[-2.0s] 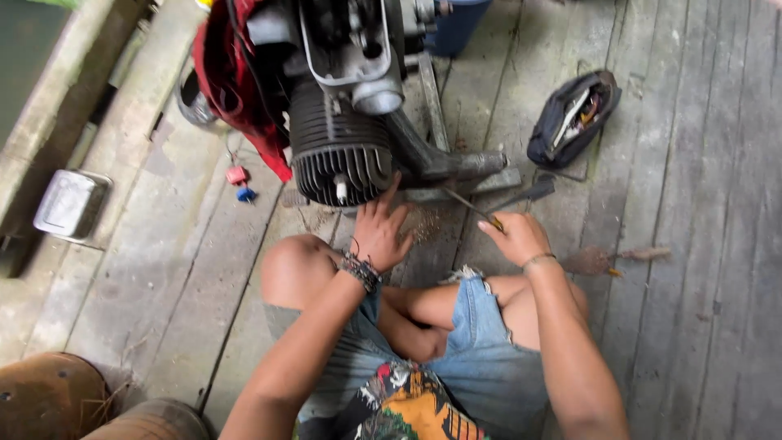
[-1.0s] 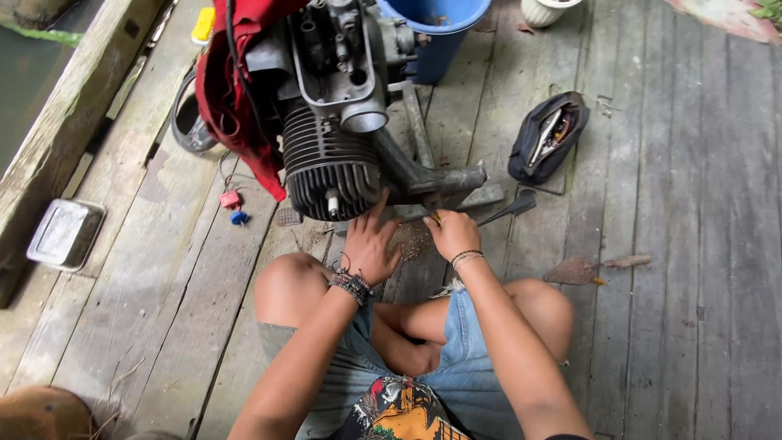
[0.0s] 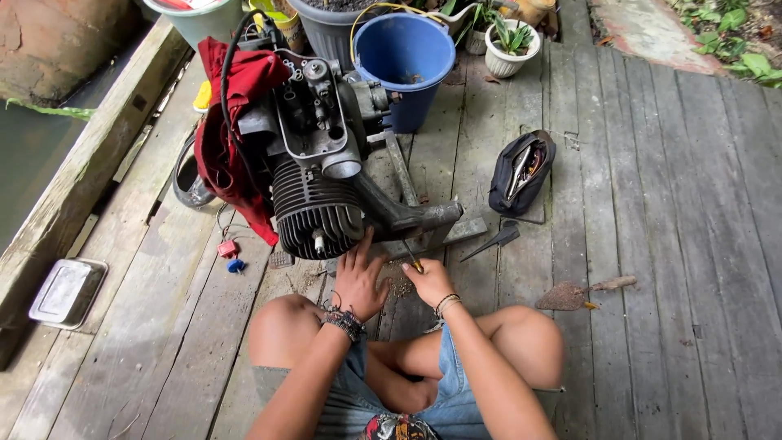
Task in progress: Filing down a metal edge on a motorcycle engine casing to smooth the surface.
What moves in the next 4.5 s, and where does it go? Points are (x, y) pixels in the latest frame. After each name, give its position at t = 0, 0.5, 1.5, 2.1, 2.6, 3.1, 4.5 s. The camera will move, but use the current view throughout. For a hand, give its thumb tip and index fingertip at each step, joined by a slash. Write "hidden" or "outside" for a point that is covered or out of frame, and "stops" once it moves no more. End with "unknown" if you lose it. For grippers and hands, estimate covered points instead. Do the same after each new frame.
metal file with yellow and black handle: (412, 257) (423, 252) (421, 244) (419, 246) (435, 246) (439, 241) (436, 262)
right hand: (406, 267)/(413, 279) (419, 258)/(428, 269) (416, 252)/(425, 256) (420, 260)/(432, 270) (442, 263)/(446, 256) (455, 260)/(450, 247) (454, 293)/(450, 287)

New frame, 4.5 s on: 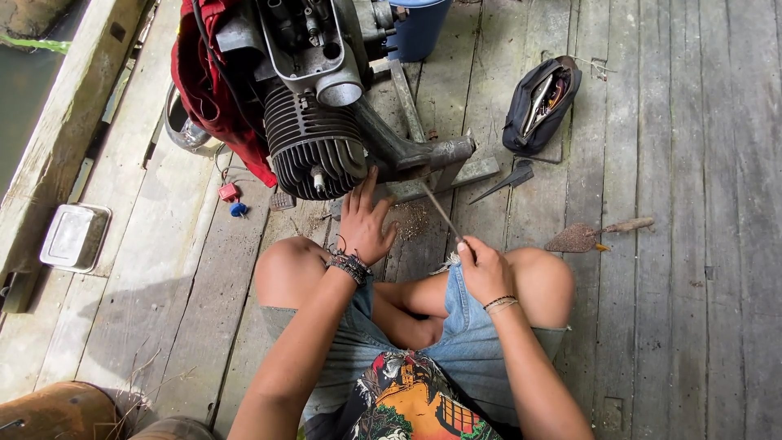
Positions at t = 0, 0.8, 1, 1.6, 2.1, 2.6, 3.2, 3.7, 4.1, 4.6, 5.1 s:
metal file with yellow and black handle: (444, 215) (429, 194) (431, 187) (432, 189) (457, 198) (442, 210) (445, 205) (430, 204) (426, 208) (434, 210) (444, 209)
right hand: (462, 247)/(459, 240) (435, 206)/(433, 199) (433, 197)/(433, 189) (432, 197)/(433, 190) (474, 214)/(471, 204) (452, 228)/(451, 220) (452, 225)/(455, 217) (435, 217)/(436, 214) (435, 226)/(432, 225) (445, 231)/(441, 228) (453, 236)/(453, 232)

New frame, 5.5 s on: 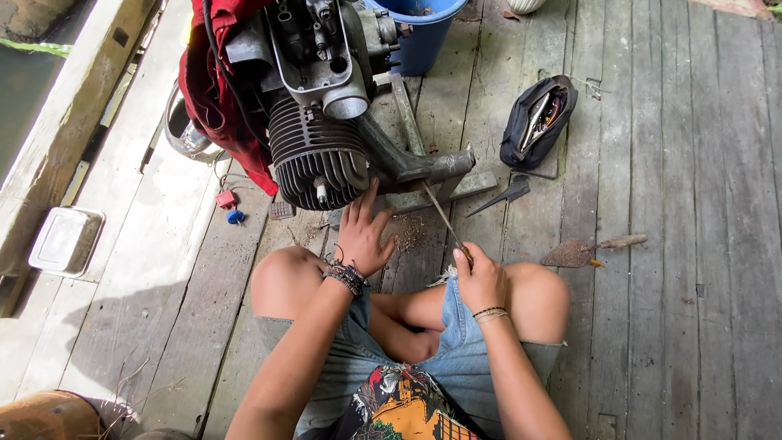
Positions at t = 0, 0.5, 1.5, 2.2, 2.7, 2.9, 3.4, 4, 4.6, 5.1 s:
metal file with yellow and black handle: (447, 224) (432, 223) (429, 213) (437, 206) (422, 218) (434, 216) (437, 228) (442, 230) (439, 218) (431, 223)
right hand: (459, 252)/(462, 247) (439, 243)/(442, 241) (430, 222)/(431, 217) (437, 215)/(435, 212) (434, 234)/(421, 240) (442, 229)/(434, 229) (447, 249)/(440, 247) (449, 250)/(448, 248) (442, 232)/(444, 228) (435, 235)/(432, 235)

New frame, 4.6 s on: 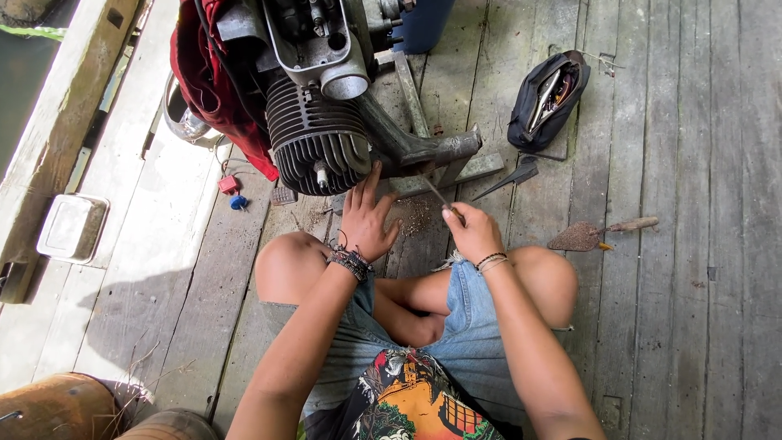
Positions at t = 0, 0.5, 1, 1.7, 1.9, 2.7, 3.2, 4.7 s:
metal file with yellow and black handle: (442, 199) (435, 205) (446, 208) (449, 212) (451, 209) (441, 216) (431, 206) (453, 204)
right hand: (446, 214)/(448, 210) (439, 218)/(436, 217) (455, 227)/(455, 223) (461, 239)/(459, 235) (465, 238)/(465, 234) (450, 236)/(446, 233) (445, 239)/(435, 235) (472, 237)/(466, 232)

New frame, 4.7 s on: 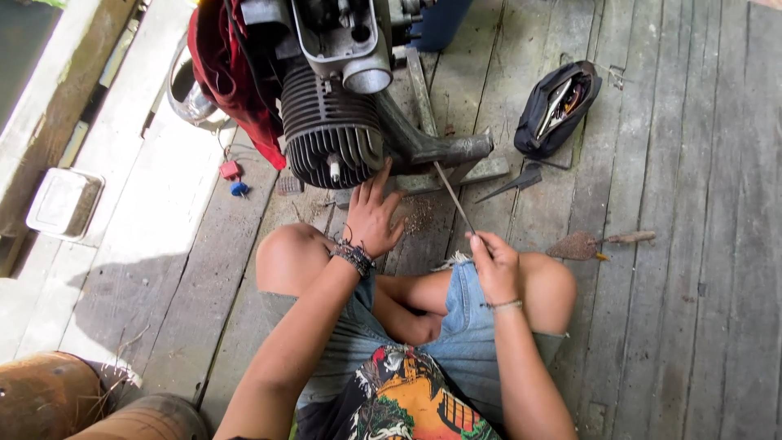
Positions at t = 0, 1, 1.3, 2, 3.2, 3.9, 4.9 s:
metal file with yellow and black handle: (458, 205) (445, 208) (444, 204) (433, 210) (445, 189) (444, 183) (432, 177)
right hand: (474, 240)/(468, 235) (456, 248)/(449, 241) (458, 242)/(449, 235) (445, 241)/(441, 237) (450, 204)/(449, 197) (443, 193)/(443, 184) (431, 184)/(431, 175)

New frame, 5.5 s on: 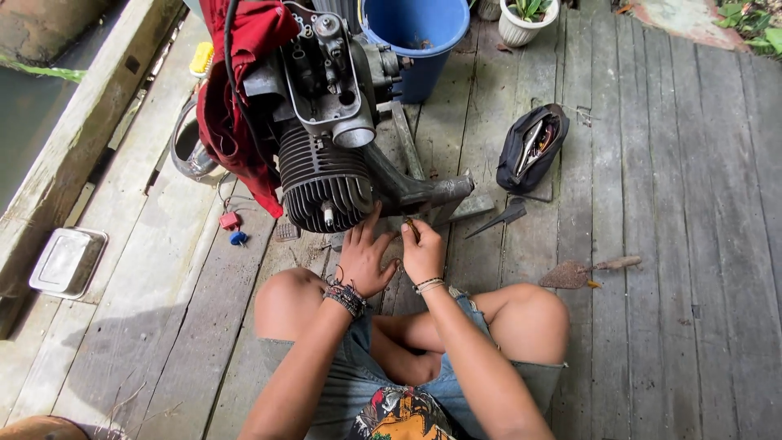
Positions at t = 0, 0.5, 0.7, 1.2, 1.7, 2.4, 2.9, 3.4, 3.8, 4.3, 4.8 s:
metal file with yellow and black handle: (412, 227) (421, 214) (412, 225) (417, 220) (430, 227) (420, 223) (425, 233) (418, 235) (424, 234) (428, 227) (442, 220)
right hand: (405, 227)/(405, 223) (415, 217)/(416, 209) (405, 226)/(404, 226) (413, 224)/(414, 217) (437, 239)/(439, 232) (419, 235)/(421, 230) (427, 245)/(426, 246) (433, 257)/(422, 263) (439, 252)/(423, 257) (447, 235)/(426, 242) (460, 221)/(440, 230)

